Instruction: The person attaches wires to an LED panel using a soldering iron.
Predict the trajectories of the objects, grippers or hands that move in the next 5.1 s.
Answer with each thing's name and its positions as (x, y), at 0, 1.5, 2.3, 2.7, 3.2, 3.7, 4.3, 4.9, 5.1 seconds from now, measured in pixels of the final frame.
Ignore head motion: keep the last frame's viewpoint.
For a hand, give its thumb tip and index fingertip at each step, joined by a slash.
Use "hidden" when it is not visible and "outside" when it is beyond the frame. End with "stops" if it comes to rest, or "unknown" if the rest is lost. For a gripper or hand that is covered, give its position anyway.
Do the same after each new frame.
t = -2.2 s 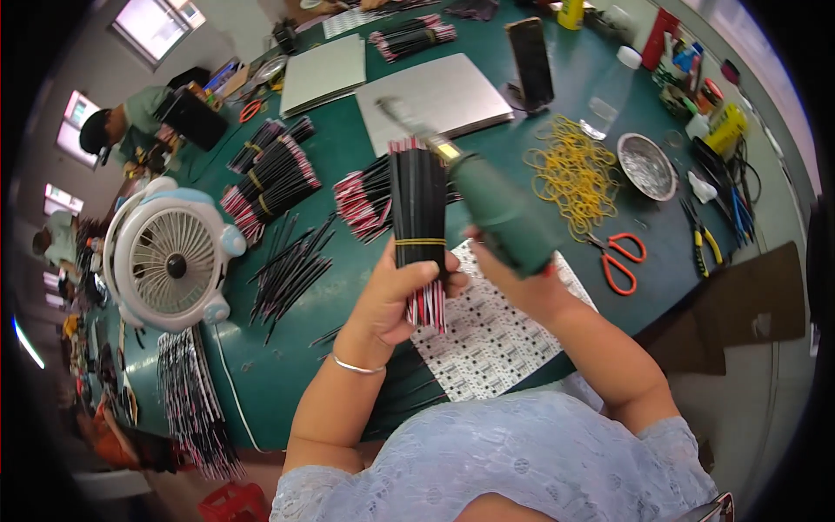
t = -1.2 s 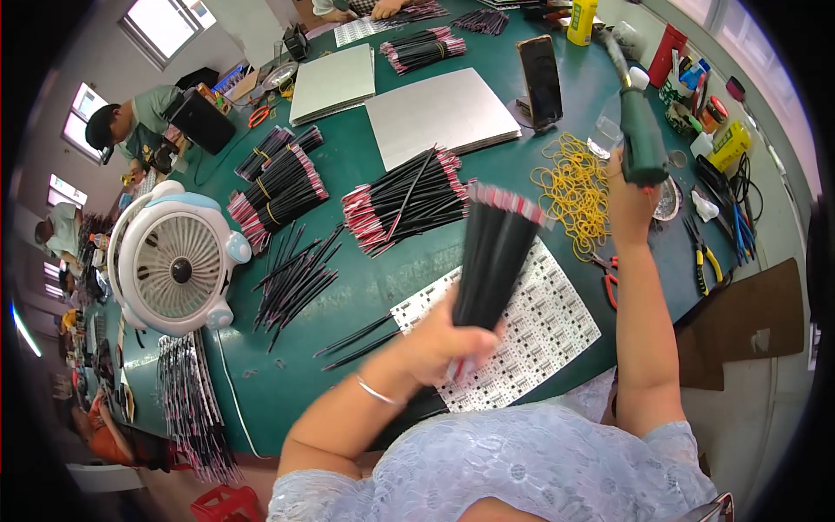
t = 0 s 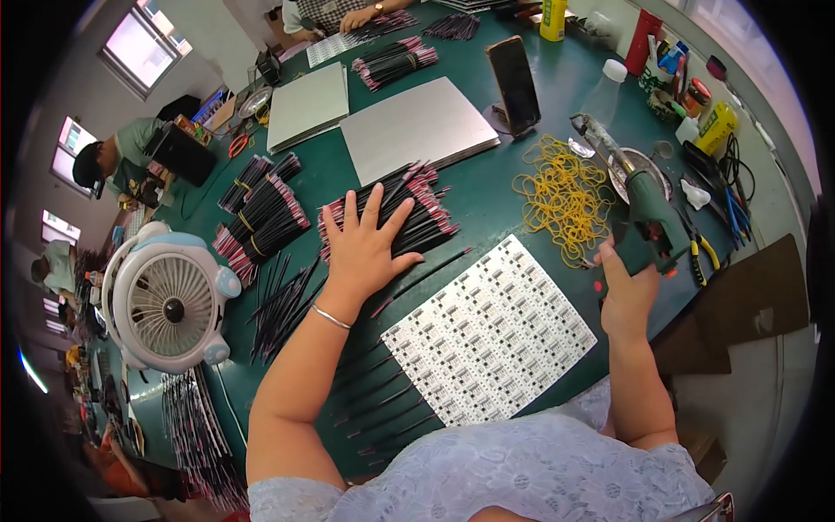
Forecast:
green soldering gun: (648, 209) (708, 304) (695, 264) (685, 256) (683, 239) (685, 239) (667, 236) (618, 286) (599, 265)
thick bundle of black wires with red and white tips: (404, 222) (403, 228) (386, 237) stops
small bunch of black wires with red and white tips: hidden hidden (262, 241) (296, 270) (292, 285) (246, 348) (278, 329) stops
left hand: (418, 259)/(410, 202) (387, 195)/(390, 178) (225, 212)/(233, 210) (319, 273)/(298, 253) (292, 299)/(286, 289) (228, 339)/(233, 327) (271, 307)/(271, 294) (254, 305)/(252, 292) (272, 304)/(268, 290)
right hand: (604, 248)/(608, 242) (655, 330)/(660, 325) (655, 301)/(662, 283) (639, 298)/(646, 275) (644, 280)/(645, 265) (646, 271)/(646, 253) (629, 273)/(630, 249) (600, 341)/(595, 302) (585, 328)/(583, 296)

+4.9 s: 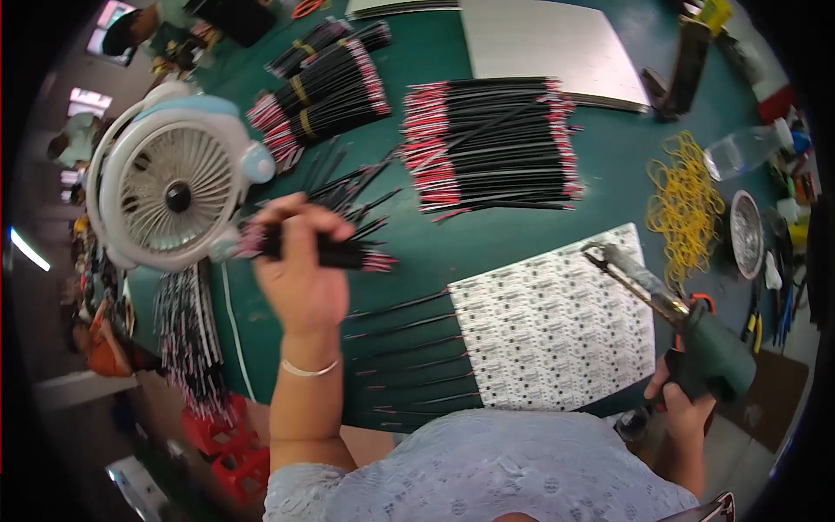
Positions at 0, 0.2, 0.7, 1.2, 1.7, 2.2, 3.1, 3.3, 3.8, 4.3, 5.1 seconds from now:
green soldering gun: (705, 342) (705, 316) (711, 267) (666, 249) (661, 245) (760, 260) (733, 355) (669, 360) (613, 359) (601, 357) (612, 358)
small bunch of black wires with red and white tips: (317, 249) (322, 244) (492, 259) (563, 302) (577, 303) (442, 247) (402, 295) (415, 307) (416, 309) (416, 309) (414, 303)
left hand: (291, 217)/(292, 196) (317, 214)/(315, 193) (515, 269)/(519, 219) (554, 312)/(592, 262) (556, 316)/(601, 258) (458, 244)/(462, 222) (443, 286)/(449, 280) (440, 310)/(458, 291) (458, 309)/(475, 287) stops
right hand: (666, 387)/(677, 342) (667, 372)/(672, 332) (617, 319)/(629, 293) (590, 312)/(605, 285) (584, 320)/(598, 287) (687, 271)/(701, 255) (683, 386)/(696, 331) (645, 400)/(642, 356) (595, 387)/(593, 348) (583, 384)/(584, 361) (588, 388)/(583, 360)

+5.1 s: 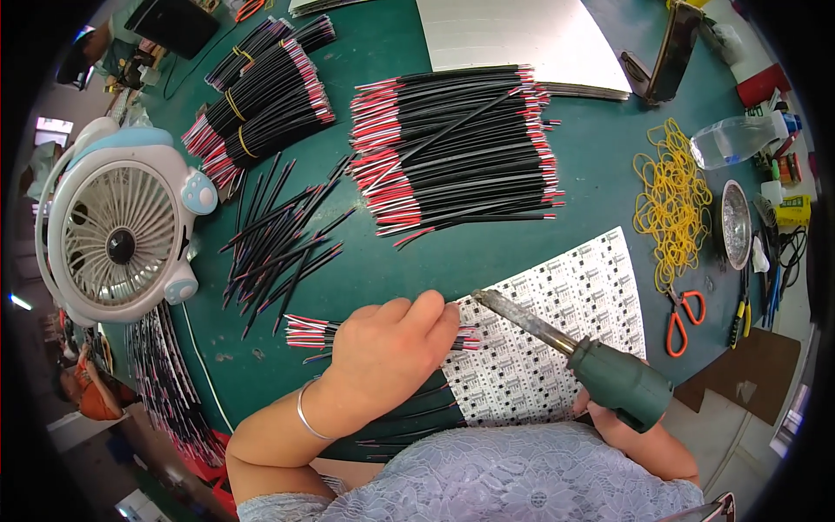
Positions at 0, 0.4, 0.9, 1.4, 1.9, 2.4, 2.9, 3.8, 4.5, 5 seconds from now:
green soldering gun: (603, 371) (589, 374) (604, 374) (595, 375) (588, 371) (594, 368) (579, 369) (577, 372) (585, 375) (595, 375)
right hand: (579, 402)/(572, 376) (575, 412)/(571, 388) (580, 406)/(572, 381) (577, 416)/(573, 393) (573, 412)/(570, 385) (571, 412)/(572, 381) (573, 404)/(573, 375) (568, 413)/(566, 381) (571, 418)/(571, 383) (574, 416)/(575, 378)

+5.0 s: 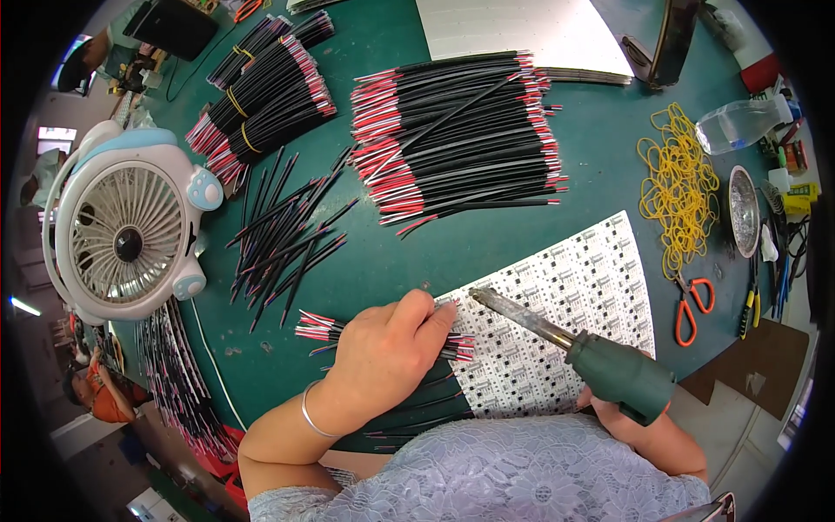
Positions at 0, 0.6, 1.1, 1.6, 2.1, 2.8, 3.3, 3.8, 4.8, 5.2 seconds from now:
green soldering gun: (603, 364) (590, 368) (684, 350) (666, 361) (647, 372) (612, 381) (608, 386) (596, 382) (597, 388) (591, 388)
small bunch of black wires with red and white tips: (386, 335) (387, 333) (388, 333) (383, 368) (393, 361) stops
right hand: (581, 406)/(582, 368) (579, 411)/(581, 371) (666, 400)/(655, 342) unknown

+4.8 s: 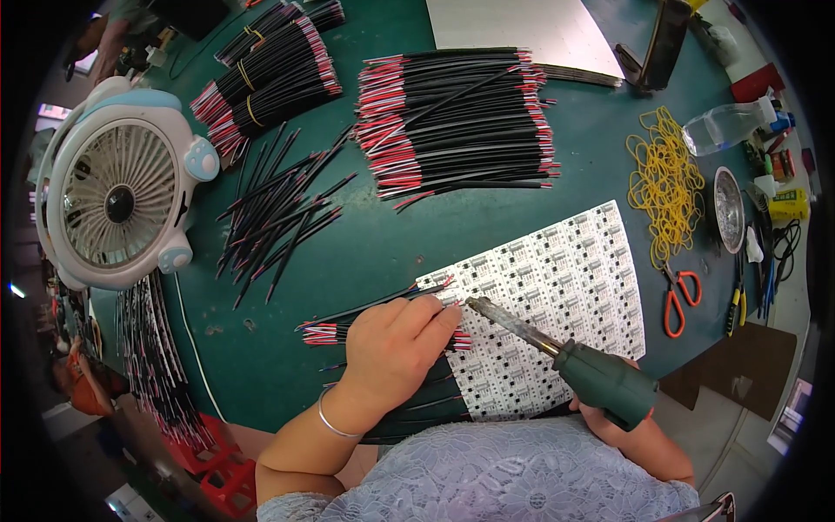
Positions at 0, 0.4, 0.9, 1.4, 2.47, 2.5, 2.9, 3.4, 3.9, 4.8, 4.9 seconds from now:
green soldering gun: (590, 373) (583, 374) (594, 372) (611, 370) (600, 386) (600, 386) (603, 384) (588, 386) (592, 392) (591, 396) (600, 394)
small bunch of black wires with red and white tips: (386, 337) (387, 339) (387, 336) (387, 338) (398, 355) stops
left hand: (440, 329)/(452, 312) (441, 331)/(453, 313) (437, 326)/(452, 316) (439, 331)/(451, 318) (442, 356)/(458, 334) (443, 357)/(459, 335) (428, 359)/(450, 340) (445, 353)/(459, 332) stops
right hand: (579, 398)/(570, 375) (576, 398)/(570, 379) (585, 397)/(575, 376) (586, 406)/(579, 380) (583, 415)/(575, 394) (584, 415)/(576, 391) (584, 412)/(577, 396) (580, 407)/(572, 391) (578, 408)/(573, 392) stops

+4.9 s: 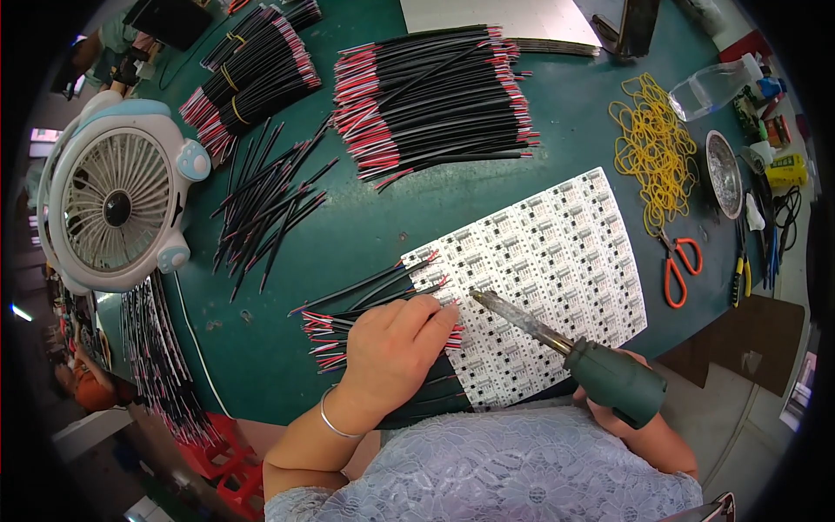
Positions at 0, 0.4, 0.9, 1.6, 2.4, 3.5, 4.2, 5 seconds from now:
green soldering gun: (601, 369) (591, 371) (621, 365) (609, 379) (596, 384) (594, 389) (601, 388) (594, 389)
small bunch of black wires with red and white tips: (382, 338) (381, 337) (381, 337) (392, 357) (393, 359) (390, 356) stops
left hand: (436, 329)/(449, 312) (431, 325)/(447, 315) (433, 328)/(449, 315) (434, 349)/(451, 330) (447, 351)/(457, 330) (439, 347)/(456, 330) stops
right hand: (579, 391)/(578, 371) (583, 392)/(580, 371) (586, 406)/(582, 364) (583, 407)/(577, 378) (575, 406)/(572, 377) (576, 406)/(577, 381) (572, 405)/(573, 384) (577, 407)/(573, 387)

